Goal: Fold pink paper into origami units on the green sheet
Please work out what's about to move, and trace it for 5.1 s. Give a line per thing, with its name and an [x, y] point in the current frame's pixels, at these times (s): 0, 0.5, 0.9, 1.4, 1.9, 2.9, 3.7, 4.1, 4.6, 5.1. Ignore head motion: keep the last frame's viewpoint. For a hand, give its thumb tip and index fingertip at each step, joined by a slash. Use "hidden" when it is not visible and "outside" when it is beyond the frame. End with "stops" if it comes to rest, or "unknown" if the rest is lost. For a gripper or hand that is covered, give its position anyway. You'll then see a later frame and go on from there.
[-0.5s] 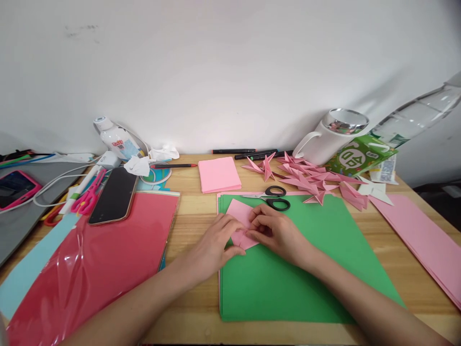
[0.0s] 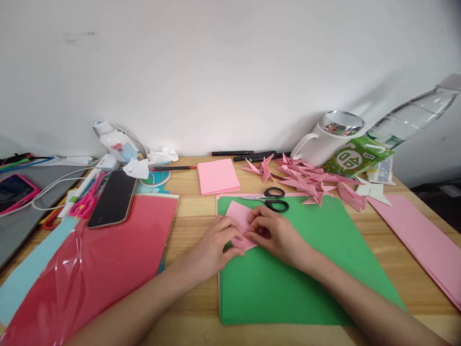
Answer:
left hand: [245, 253]/[244, 245] [246, 253]/[250, 243] [247, 253]/[247, 244] [242, 234]/[246, 243] [247, 254]/[248, 242] [247, 252]/[247, 249] [249, 246]/[247, 249] [244, 248]/[248, 256] [233, 246]/[241, 249] [230, 237]/[233, 242]
right hand: [248, 233]/[253, 238] [251, 239]/[252, 239] [254, 247]/[251, 250] [252, 246]/[251, 249] [251, 247]/[251, 250] [250, 245]/[249, 249] [270, 240]/[272, 244] [269, 239]/[272, 242] [278, 218]/[268, 217] [265, 242]/[256, 247]

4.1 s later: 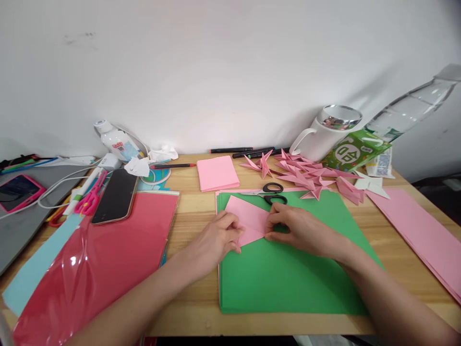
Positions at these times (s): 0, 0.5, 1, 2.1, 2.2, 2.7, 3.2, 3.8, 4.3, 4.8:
left hand: [243, 241]/[246, 249] [232, 239]/[239, 242] [229, 231]/[232, 236] [248, 253]/[241, 246] [247, 250]/[241, 244] [244, 245]/[247, 237] [239, 238]/[246, 233] [242, 247]/[245, 241] [244, 247]/[247, 245] [245, 247]/[248, 247]
right hand: [267, 232]/[270, 236] [276, 212]/[266, 211] [262, 235]/[254, 240] [249, 232]/[258, 239] [249, 231]/[257, 238] [249, 231]/[253, 232] [251, 242]/[249, 240] [250, 240]/[247, 240] [250, 242]/[249, 244] [249, 241]/[246, 244]

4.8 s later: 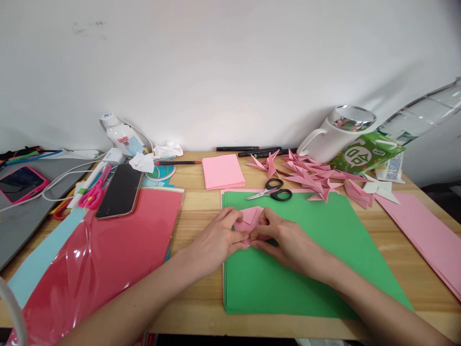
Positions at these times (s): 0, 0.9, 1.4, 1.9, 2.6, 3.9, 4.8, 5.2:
pink paper square: [249, 224] [256, 225] [257, 228] [252, 232] [251, 230] [250, 227] [245, 223] [244, 223]
left hand: [251, 247]/[254, 247] [255, 247]/[246, 244] [250, 260]/[244, 246] [248, 239]/[245, 234] [244, 238]/[251, 224] [241, 241]/[247, 230] [246, 241]/[244, 245] [246, 250]/[242, 237]
right hand: [255, 241]/[251, 244] [269, 236]/[283, 242] [277, 213]/[271, 217] [276, 231]/[265, 241] [270, 235]/[261, 241] [266, 247]/[264, 251] [254, 227]/[254, 231] [252, 225]/[252, 230]

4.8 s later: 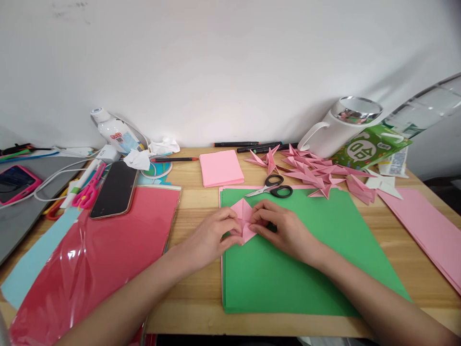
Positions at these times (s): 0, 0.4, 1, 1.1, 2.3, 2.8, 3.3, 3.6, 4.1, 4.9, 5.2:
left hand: [245, 240]/[243, 244] [245, 249]/[240, 235] [247, 242]/[248, 230] [248, 242]/[248, 230] [246, 240]/[248, 241] [252, 253]/[245, 242] [256, 269]/[259, 246] [253, 265]/[258, 247] [252, 267]/[256, 248] [246, 256]/[259, 247] [242, 258]/[259, 252]
right hand: [253, 225]/[252, 229] [250, 224]/[251, 228] [250, 221]/[251, 225] [249, 221]/[251, 224] [251, 221]/[251, 223] [259, 228]/[252, 226] [259, 233]/[251, 226] [258, 231]/[250, 223] [256, 225]/[261, 223] [263, 233]/[265, 228] [270, 235]/[270, 240]

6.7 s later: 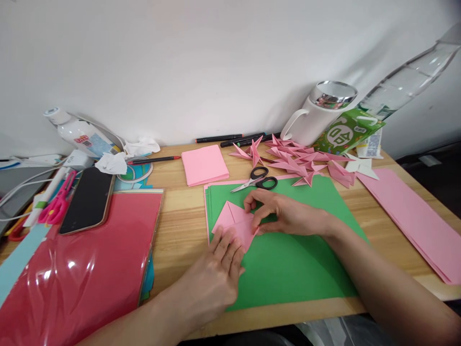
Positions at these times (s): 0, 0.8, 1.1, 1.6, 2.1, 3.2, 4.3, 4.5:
left hand: [243, 271]/[244, 250] [239, 267]/[239, 256] [237, 268]/[238, 253] [238, 269]/[239, 254] [235, 267]/[249, 249] [246, 269]/[243, 254] [233, 250]/[237, 244] [234, 249]/[238, 243]
right hand: [255, 232]/[255, 236] [243, 222]/[248, 225] [243, 223]/[248, 225] [243, 224]/[245, 222] [241, 224]/[244, 225] [246, 221]/[250, 218] [247, 248]/[241, 240] [247, 244]/[242, 239]

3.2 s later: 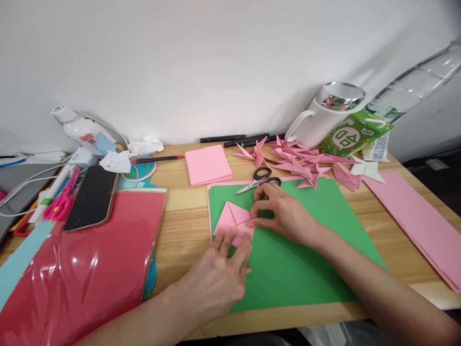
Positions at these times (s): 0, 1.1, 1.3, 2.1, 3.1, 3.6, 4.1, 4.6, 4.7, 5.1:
left hand: [249, 271]/[246, 255] [236, 251]/[240, 245] [238, 250]/[242, 244] [238, 253]/[242, 245] [237, 267]/[237, 252] [238, 270]/[240, 248] [234, 269]/[239, 249] stops
right hand: [250, 222]/[253, 219] [251, 249]/[245, 241] [250, 245]/[245, 240] [245, 248]/[245, 246] [245, 250]/[242, 244] [244, 251]/[225, 230] [244, 253]/[222, 225] stops

